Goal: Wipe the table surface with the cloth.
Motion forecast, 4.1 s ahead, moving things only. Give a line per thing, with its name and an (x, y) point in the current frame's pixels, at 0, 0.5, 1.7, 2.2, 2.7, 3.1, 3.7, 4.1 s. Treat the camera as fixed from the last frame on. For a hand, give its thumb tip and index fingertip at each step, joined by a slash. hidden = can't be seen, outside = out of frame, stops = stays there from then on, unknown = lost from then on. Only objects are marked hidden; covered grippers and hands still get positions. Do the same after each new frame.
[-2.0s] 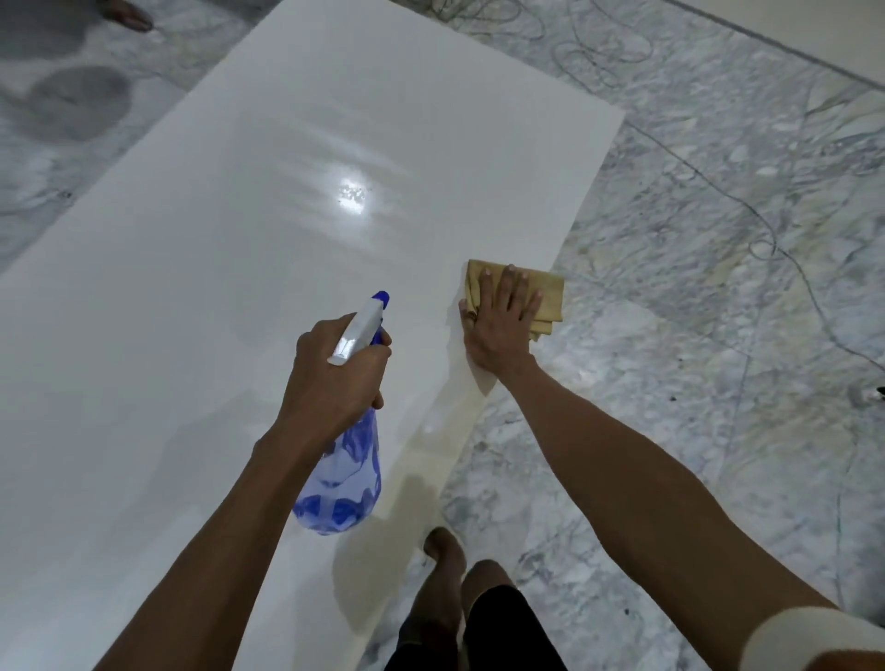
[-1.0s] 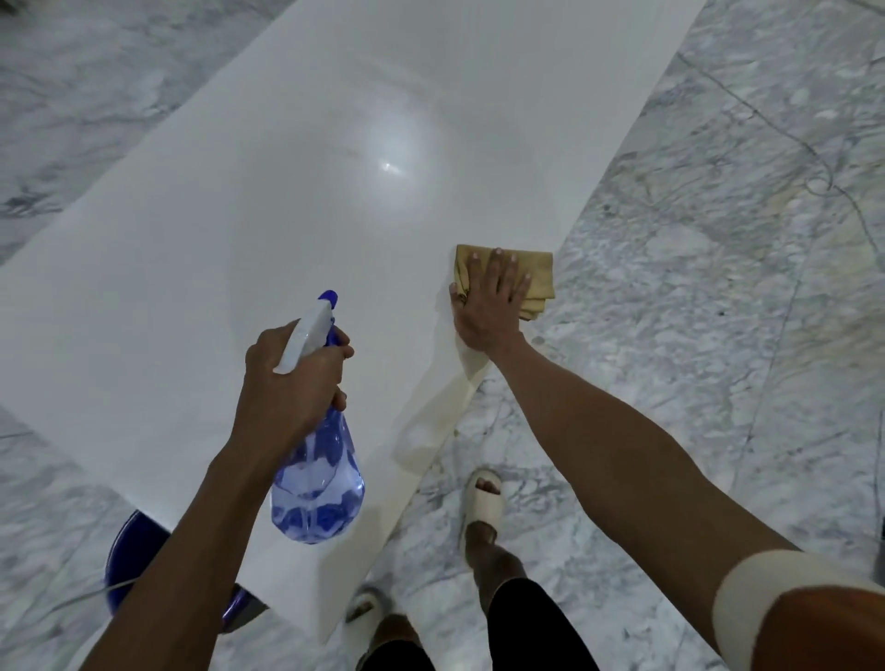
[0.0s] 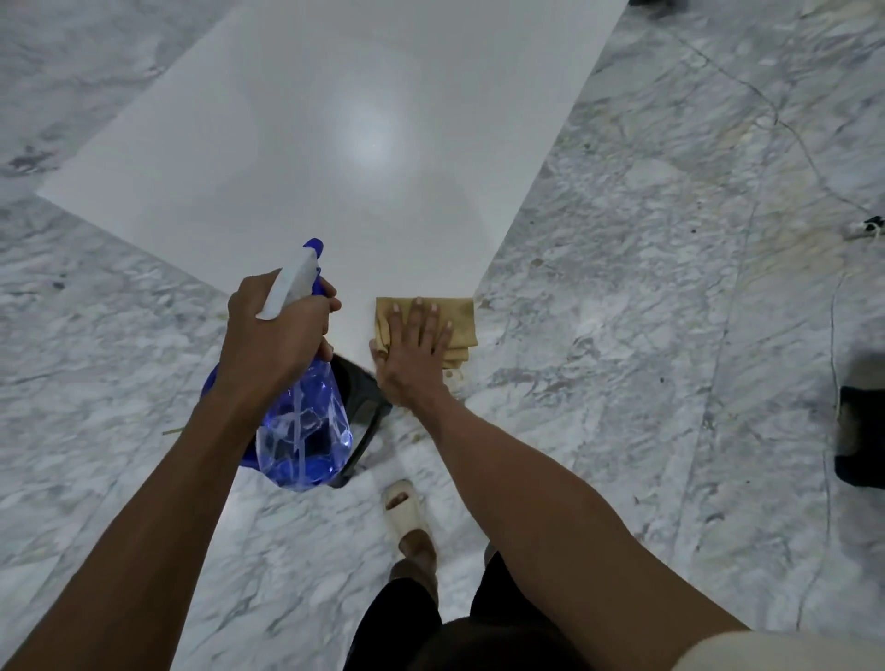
blue spray bottle with white trigger: (303, 394) (297, 451) (613, 56) outside outside outside outside outside
folded tan cloth: (426, 329) (406, 388) outside outside outside outside outside outside
left hand: (313, 314)/(331, 307) (314, 362)/(334, 348) outside outside outside outside outside outside
right hand: (377, 343)/(402, 314) (353, 405)/(373, 370) outside outside outside outside outside outside

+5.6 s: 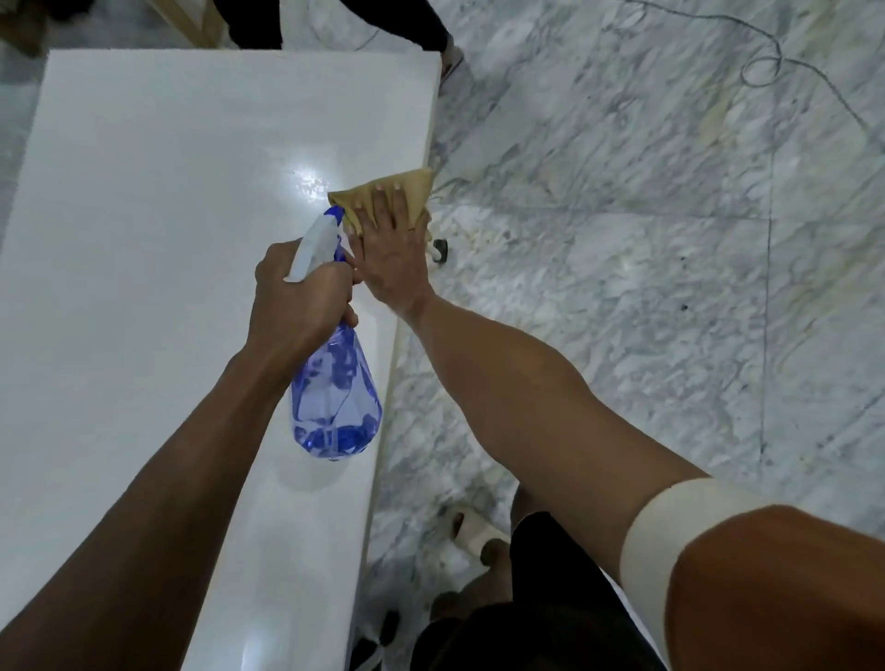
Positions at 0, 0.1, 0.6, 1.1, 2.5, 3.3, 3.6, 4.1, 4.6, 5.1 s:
blue spray bottle with white trigger: (333, 362) (323, 402) (274, 622) outside outside outside outside outside outside outside
folded tan cloth: (383, 205) (379, 228) (354, 373) (337, 488) outside outside outside outside outside outside
left hand: (339, 272)/(344, 269) (330, 314)/(337, 308) (277, 534)/(283, 511) outside outside outside outside outside outside outside
right hand: (357, 235)/(365, 211) (353, 256)/(360, 231) (321, 407)/(326, 370) (304, 529)/(308, 484) outside outside outside outside outside outside

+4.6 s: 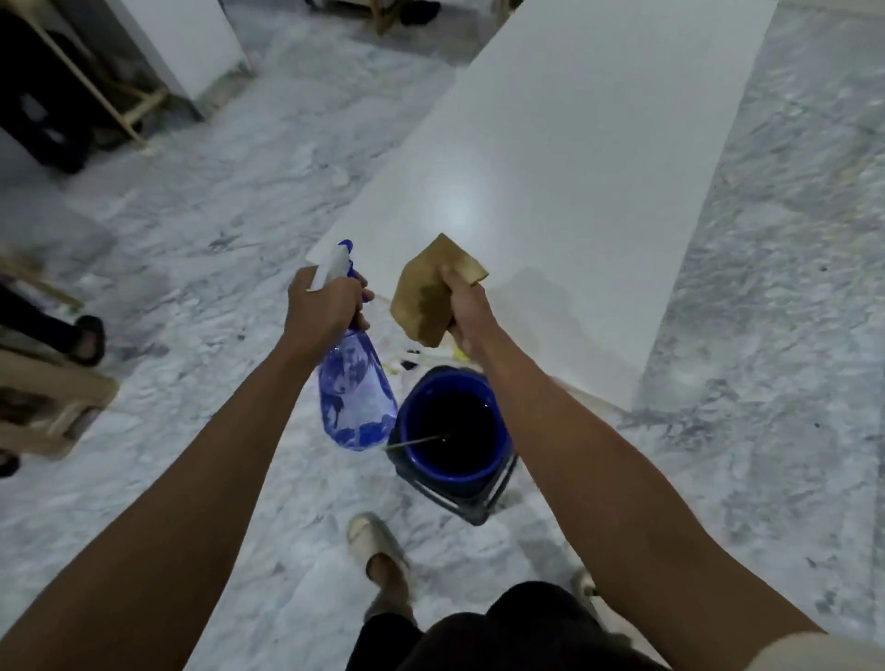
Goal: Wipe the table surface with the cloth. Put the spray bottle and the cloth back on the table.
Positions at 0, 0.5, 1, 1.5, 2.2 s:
blue spray bottle with white trigger: (353, 367) (204, 220) (286, 125) (349, 136) (382, 148)
folded tan cloth: (434, 291) (302, 197) (358, 166) (360, 224) (370, 231)
left hand: (345, 300)/(359, 294) (211, 164)/(226, 165) (310, 88)/(319, 96) (372, 120)/(380, 126) (400, 140)/(406, 146)
right hand: (439, 268)/(435, 270) (306, 163)/(313, 181) (372, 151)/(366, 153) (368, 209)/(378, 232) (362, 223)/(390, 222)

